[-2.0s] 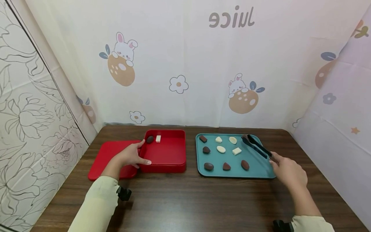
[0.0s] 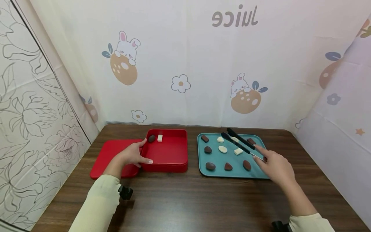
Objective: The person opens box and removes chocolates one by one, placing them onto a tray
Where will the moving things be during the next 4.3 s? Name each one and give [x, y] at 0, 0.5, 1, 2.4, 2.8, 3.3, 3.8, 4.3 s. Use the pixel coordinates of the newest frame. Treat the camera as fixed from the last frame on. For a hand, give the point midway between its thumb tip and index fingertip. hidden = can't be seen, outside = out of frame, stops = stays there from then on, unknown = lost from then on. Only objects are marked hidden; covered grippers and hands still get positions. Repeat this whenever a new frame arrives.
black tongs: [242, 142] [227, 142] [213, 138] [178, 137] [173, 138] [171, 139] [179, 139] [182, 137]
right hand: [261, 152] [247, 151] [233, 144] [193, 137] [186, 140] [184, 146] [192, 143] [196, 137]

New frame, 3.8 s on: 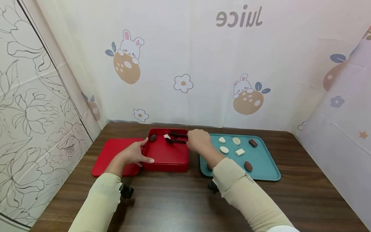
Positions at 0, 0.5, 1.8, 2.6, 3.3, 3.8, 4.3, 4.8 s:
black tongs: [181, 139] [183, 137] [184, 135] [187, 135] [198, 137] [211, 142] [224, 149] [238, 150]
white rectangular chocolate: [167, 137] [167, 137] [168, 136] [170, 137] [178, 138] [189, 141] [201, 147] [214, 144]
right hand: [194, 143] [197, 137] [198, 134] [203, 135] [218, 139] [232, 144] [245, 152] [260, 155]

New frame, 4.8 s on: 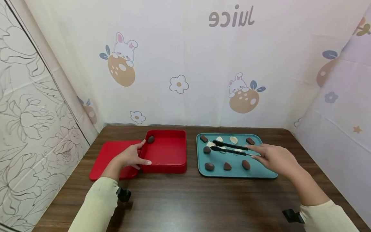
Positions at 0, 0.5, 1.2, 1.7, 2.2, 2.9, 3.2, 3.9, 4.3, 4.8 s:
black tongs: [235, 149] [246, 151] [263, 155] [272, 159] [276, 161] [280, 158] [279, 157] [256, 152] [244, 149] [231, 149]
white rectangular chocolate: [210, 144] [221, 145] [238, 146] [248, 148] [253, 151] stops
right hand: [256, 154] [269, 158] [287, 163] [296, 167] [299, 170] [302, 166] [300, 164] [277, 161] [267, 159] [252, 157]

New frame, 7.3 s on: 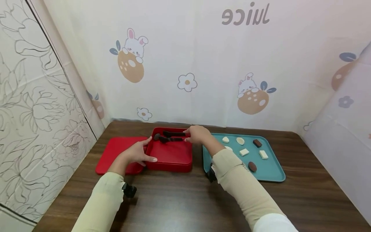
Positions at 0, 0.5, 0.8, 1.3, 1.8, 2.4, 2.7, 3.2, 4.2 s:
black tongs: [176, 137] [173, 136] [172, 136] [170, 136] [170, 137] [176, 137] [180, 138] [184, 139] [203, 142]
dark oval chocolate: [157, 137] [157, 137] [156, 136] [157, 136] [157, 137] [161, 137] [164, 137] [167, 137] [182, 138]
right hand: [190, 138] [186, 137] [185, 136] [184, 138] [185, 138] [192, 139] [195, 140] [201, 142] [222, 147]

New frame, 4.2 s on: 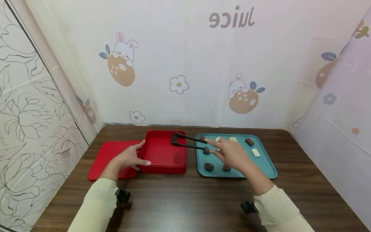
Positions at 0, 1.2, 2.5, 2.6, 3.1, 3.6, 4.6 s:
black tongs: [195, 142] [226, 148] [267, 164] [271, 165] [281, 175] [284, 178] [281, 171]
dark oval chocolate: [174, 139] [204, 139] [245, 152] [248, 153] [259, 163] [261, 168] [261, 168]
right hand: [214, 147] [247, 157] [292, 174] [296, 176] [307, 186] [307, 190] [305, 182]

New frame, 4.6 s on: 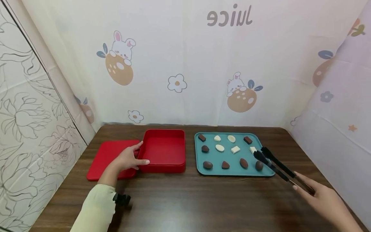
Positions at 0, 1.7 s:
left hand: [151, 152] [139, 168]

